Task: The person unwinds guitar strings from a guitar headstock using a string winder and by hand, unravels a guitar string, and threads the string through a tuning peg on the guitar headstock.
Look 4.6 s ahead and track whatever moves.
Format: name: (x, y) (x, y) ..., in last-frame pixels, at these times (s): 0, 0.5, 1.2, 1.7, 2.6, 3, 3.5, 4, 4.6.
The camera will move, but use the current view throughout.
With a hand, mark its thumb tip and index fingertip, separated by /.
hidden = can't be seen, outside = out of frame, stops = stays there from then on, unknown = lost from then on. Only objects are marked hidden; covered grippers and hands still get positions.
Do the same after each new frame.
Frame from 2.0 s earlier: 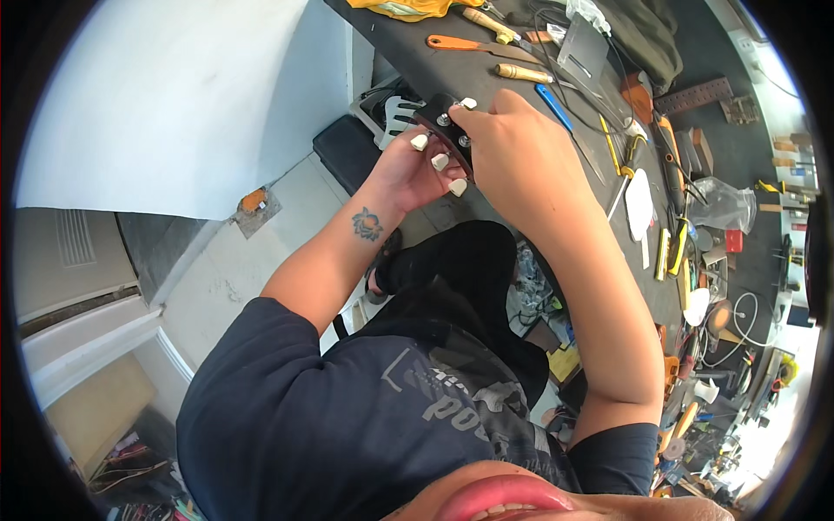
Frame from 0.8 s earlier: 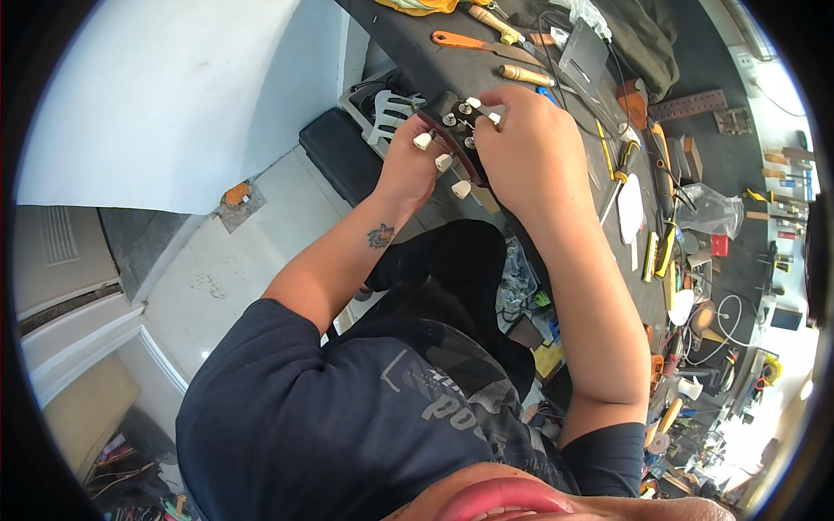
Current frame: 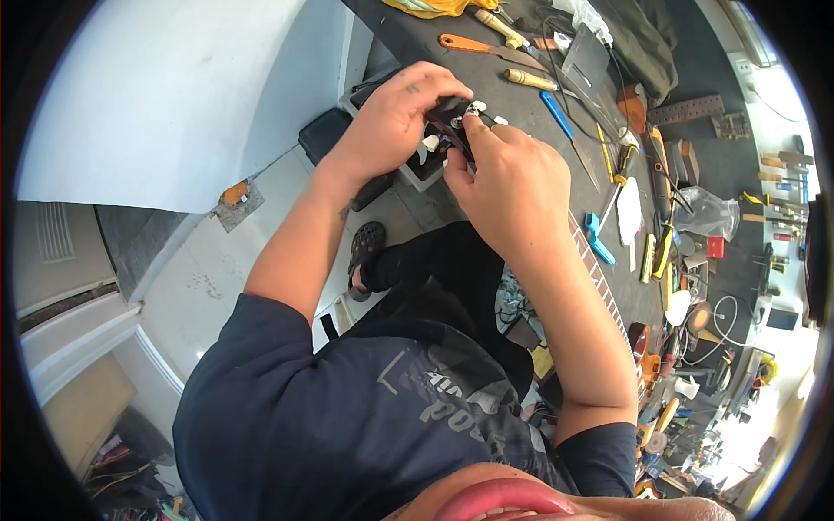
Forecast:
amber electric guitar with black headstock: (455, 130) (468, 140) (488, 149) (488, 149) (470, 155) (466, 161) (457, 158) (480, 175) (490, 180)
left hand: (419, 99)/(463, 88) (412, 114)/(459, 110) (413, 125)/(428, 100) (449, 127)/(464, 112) (424, 130)/(431, 116) (416, 138)/(420, 116) (413, 131)/(414, 112) (431, 251)/(436, 242) (624, 212)/(625, 199)
right hand: (462, 151)/(478, 130) (472, 166)/(489, 137) (534, 211)/(539, 162) (566, 257)/(562, 190) (560, 255)/(542, 194) (557, 259)/(546, 197) (535, 257)/(522, 192) (548, 259)/(528, 195) (528, 249)/(523, 215)

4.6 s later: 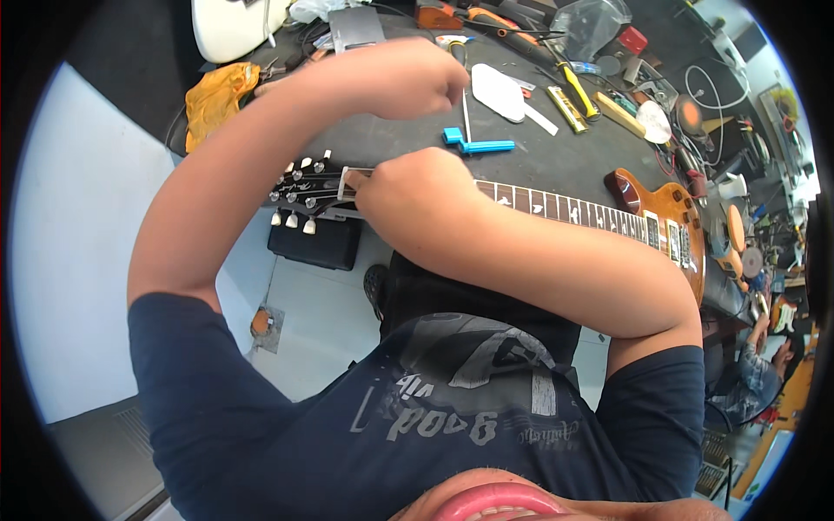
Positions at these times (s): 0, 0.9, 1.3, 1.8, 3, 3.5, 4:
amber electric guitar with black headstock: (321, 186) (313, 221) (313, 237) (312, 232) (310, 229) (311, 225) (309, 221)
blue plastic string winder: (476, 145) (274, 163) (280, 188) (298, 197) (291, 189) (290, 194) (277, 192)
left hand: (447, 102)/(444, 92) (274, 154)/(280, 120) (276, 180)/(286, 145) (312, 183)/(310, 171) (286, 175)/(293, 174) (299, 177)/(294, 178) (274, 178)/(278, 176)
right hand: (392, 202)/(374, 182) (425, 237)/(366, 209) (434, 249)/(366, 222) (430, 241)/(369, 215) (427, 231)/(372, 210) (424, 223)/(372, 209) (427, 220)/(374, 208)

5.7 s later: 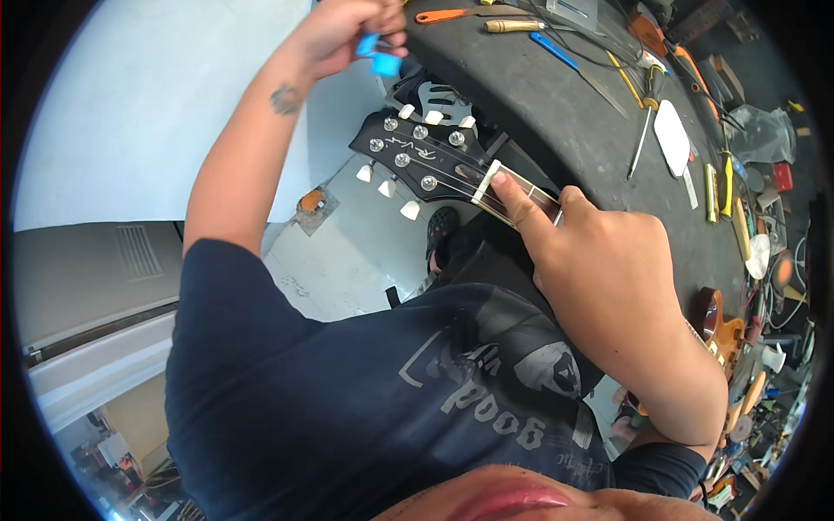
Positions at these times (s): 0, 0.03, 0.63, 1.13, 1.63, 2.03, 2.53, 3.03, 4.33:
amber electric guitar with black headstock: (440, 162) (441, 162) (440, 161) (442, 157) (444, 157) (445, 152) (446, 151) (444, 156) (424, 191)
blue plastic string winder: (375, 55) (353, 66) (343, 165) (342, 162) (344, 161) (344, 161) (344, 162) (340, 46) (398, 117)
left hand: (390, 39)/(400, 38) (369, 43)/(379, 42) (381, 120)/(386, 129) (383, 114)/(383, 127) (382, 113)/(385, 123) (380, 108)/(389, 115) (381, 108)/(390, 119) (341, 39)/(370, 7) (403, 98)/(408, 99)
right hand: (565, 249)/(516, 188) (564, 246)/(516, 187) (564, 239)/(519, 187) (566, 236)/(522, 185) (577, 247)/(528, 188) (584, 243)/(529, 178) (583, 244)/(514, 167) (575, 245)/(508, 170) (560, 276)/(487, 206)

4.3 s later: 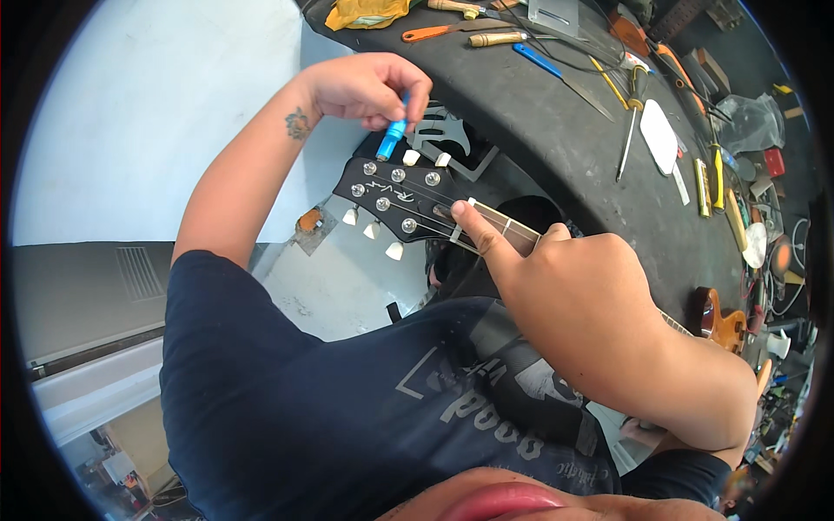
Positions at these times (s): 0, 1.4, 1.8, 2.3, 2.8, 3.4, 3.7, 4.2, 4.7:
blue plastic string winder: (394, 133) (377, 142) (377, 142) (393, 156) (318, 190) (340, 202) stops
left hand: (398, 114)/(403, 115) (378, 130)/(386, 130) (381, 127)/(382, 127) (408, 152)/(408, 149) (345, 158)/(356, 160) (372, 160)/(376, 169) stops
right hand: (556, 280)/(482, 215) (556, 285)/(481, 221) (557, 285)/(484, 219) (547, 280)/(480, 225) (548, 265)/(483, 213) (549, 267)/(484, 208) (550, 261)/(484, 205) stops

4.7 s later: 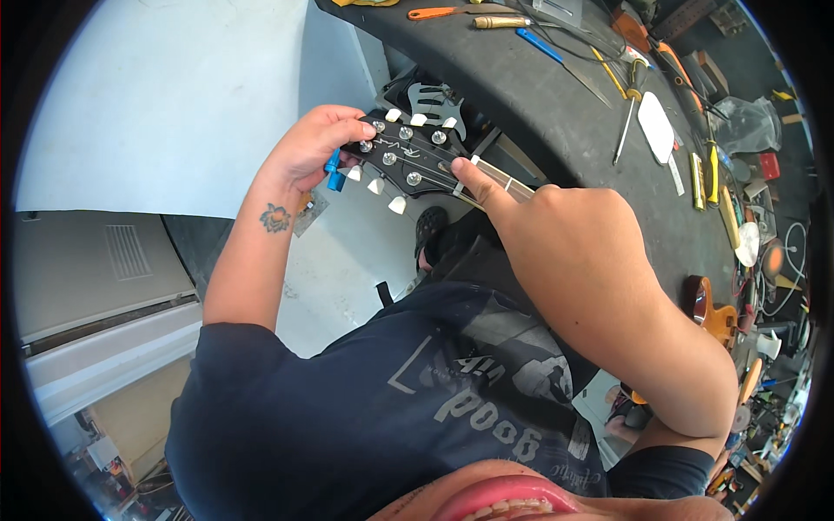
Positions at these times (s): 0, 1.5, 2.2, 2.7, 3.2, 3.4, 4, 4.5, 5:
amber electric guitar with black headstock: (426, 159) (427, 160) (428, 159) (426, 162) (421, 178) (411, 202) (391, 242) (393, 237) (395, 230)
blue plastic string winder: (334, 168) (336, 173) (331, 169) (326, 171) (319, 159) (349, 88) (372, 171) (354, 171) (370, 158)
left hand: (372, 125)/(375, 135) (373, 124)/(375, 138) (368, 122)/(371, 134) (363, 129)/(365, 138) (340, 124)/(359, 127) (355, 80)/(383, 60) (389, 170)/(393, 160) (350, 149)/(357, 153) (374, 143)/(377, 145)
right hand: (551, 231)/(486, 168) (550, 223)/(479, 165) (565, 233)/(492, 164) (573, 236)/(498, 173) (559, 262)/(491, 195) (542, 280)/(476, 218) (516, 305)/(454, 254) (519, 301)/(460, 248) (530, 306)/(463, 240)

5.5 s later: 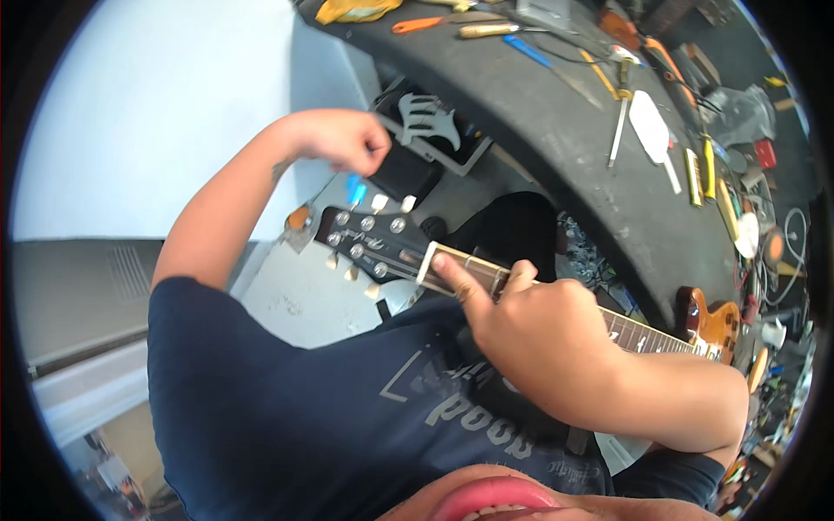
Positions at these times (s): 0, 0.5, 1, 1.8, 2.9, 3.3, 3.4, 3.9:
amber electric guitar with black headstock: (391, 249) (390, 255) (392, 243) (392, 239) (401, 232) (591, 299) (592, 299) (605, 298)
blue plastic string winder: (356, 186) (349, 180) (362, 180) (356, 164) (384, 169) (359, 165) (339, 162) (331, 154)
left hand: (360, 164)/(363, 167) (355, 168)/(360, 165) (368, 162)/(369, 161) (367, 152)/(370, 151) (383, 159)/(384, 155) (365, 154)/(365, 144) (349, 154)/(351, 144) (347, 142)/(351, 137)
right hand: (517, 314)/(455, 258) (505, 318)/(448, 266) (528, 309)/(458, 252) (537, 317)/(467, 247) (523, 301)/(466, 247) (455, 297)/(420, 233) (444, 289)/(422, 230) (462, 298)/(458, 273)

